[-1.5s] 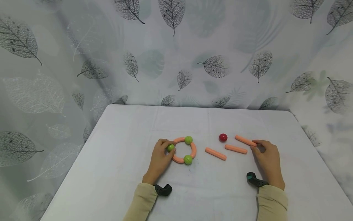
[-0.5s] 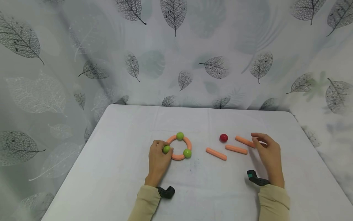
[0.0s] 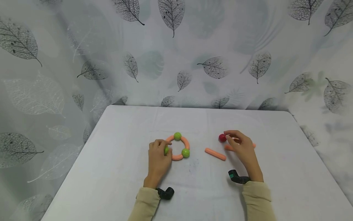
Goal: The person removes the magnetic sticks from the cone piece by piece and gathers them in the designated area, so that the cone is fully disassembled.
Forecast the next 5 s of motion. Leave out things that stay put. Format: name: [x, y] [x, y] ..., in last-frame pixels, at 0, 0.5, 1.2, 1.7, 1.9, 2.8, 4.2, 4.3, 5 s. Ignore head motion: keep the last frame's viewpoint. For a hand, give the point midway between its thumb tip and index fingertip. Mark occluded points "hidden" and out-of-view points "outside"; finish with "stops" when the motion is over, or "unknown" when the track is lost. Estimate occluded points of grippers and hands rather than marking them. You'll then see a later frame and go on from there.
green magnetic ball: [186, 153] [186, 153] [184, 154] [184, 154] [184, 153] [184, 153] [197, 137] [199, 135] [201, 134]
left hand: [173, 148] [184, 153] [182, 156] [182, 157] [182, 157] [182, 157] [182, 157] [182, 157] [180, 153]
right hand: [227, 134] [207, 140] [190, 148] [188, 150] [186, 153] [184, 154] [198, 138] [200, 136] [202, 134]

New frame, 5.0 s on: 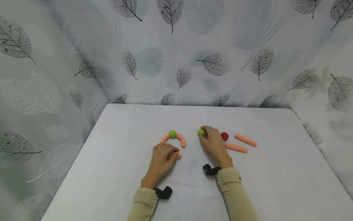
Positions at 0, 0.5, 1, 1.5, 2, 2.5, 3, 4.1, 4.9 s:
green magnetic ball: [173, 134] [173, 134] [173, 138] [174, 141] [173, 144] stops
green magnetic ball: hidden [162, 150] [164, 155] [167, 160] [167, 164] stops
curved orange magnetic stick: [182, 139] [182, 140] [183, 143] [183, 146] [182, 147] [182, 149] [182, 148] [188, 142] [211, 131]
curved orange magnetic stick: [177, 157] [173, 157] [175, 162] [178, 166] [180, 169] [180, 172] stops
curved orange magnetic stick: [165, 138] [165, 139] [164, 144] [166, 148] [166, 152] stops
left hand: [180, 152] [168, 142] [167, 145] [170, 146] [170, 148] stops
right hand: [202, 132] [202, 131] [195, 129] [184, 140] [182, 145] [178, 147] [179, 147] [187, 142] [213, 124]

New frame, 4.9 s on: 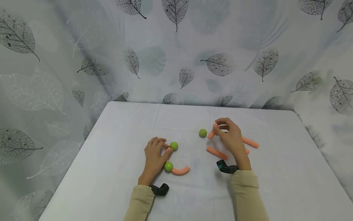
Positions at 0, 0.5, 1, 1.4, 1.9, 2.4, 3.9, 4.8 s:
green magnetic ball: [168, 166] [168, 167] [169, 167] [169, 167] [173, 165] [176, 164] [177, 164] [173, 167]
curved orange magnetic stick: [213, 132] [214, 125] [220, 127] [222, 131] stops
curved orange magnetic stick: [181, 172] [181, 172] [181, 172] [182, 172] [186, 165] [188, 162] [187, 164] [186, 159]
right hand: [216, 124] [218, 120] [225, 125] [228, 130] [228, 129] [203, 147] [183, 165] [184, 160]

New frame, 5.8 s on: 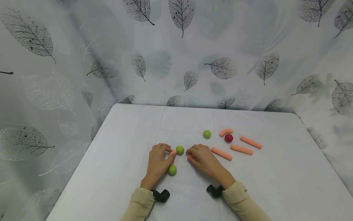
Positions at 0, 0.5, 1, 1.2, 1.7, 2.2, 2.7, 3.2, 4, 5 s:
green magnetic ball: [180, 150] [181, 151] [186, 151] [187, 151] [189, 151] [190, 151] [191, 149] [191, 141] [186, 142] [186, 141]
green magnetic ball: [172, 170] [171, 170] [173, 171] [174, 172] [181, 173] [182, 174] [179, 171] [178, 165] [178, 159] [180, 157]
curved orange magnetic stick: [171, 157] [171, 157] [175, 156] [176, 156] [179, 159] [179, 159] [176, 157] [172, 153] [168, 150] [169, 150]
left hand: [176, 153] [178, 153] [181, 154] [182, 154] [184, 156] [184, 156] [180, 153] [175, 149] [171, 146] [170, 146]
right hand: [188, 157] [187, 152] [186, 153] [186, 153] [187, 152] [187, 153] [189, 151] [189, 142] [186, 142] [182, 150]

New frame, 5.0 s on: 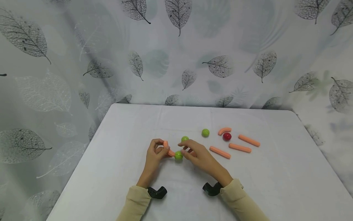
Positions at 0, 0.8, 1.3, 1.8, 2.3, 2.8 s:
green magnetic ball: [179, 157] [182, 158] [182, 159] [182, 160] [191, 159] [200, 160]
curved orange magnetic stick: [168, 150] [171, 151] [172, 151] [172, 151] [170, 154] [171, 156]
left hand: [169, 145] [172, 147] [174, 147] [174, 146] [174, 148] [175, 150]
right hand: [181, 149] [180, 159] [180, 161] [180, 163] [189, 161] [199, 162]

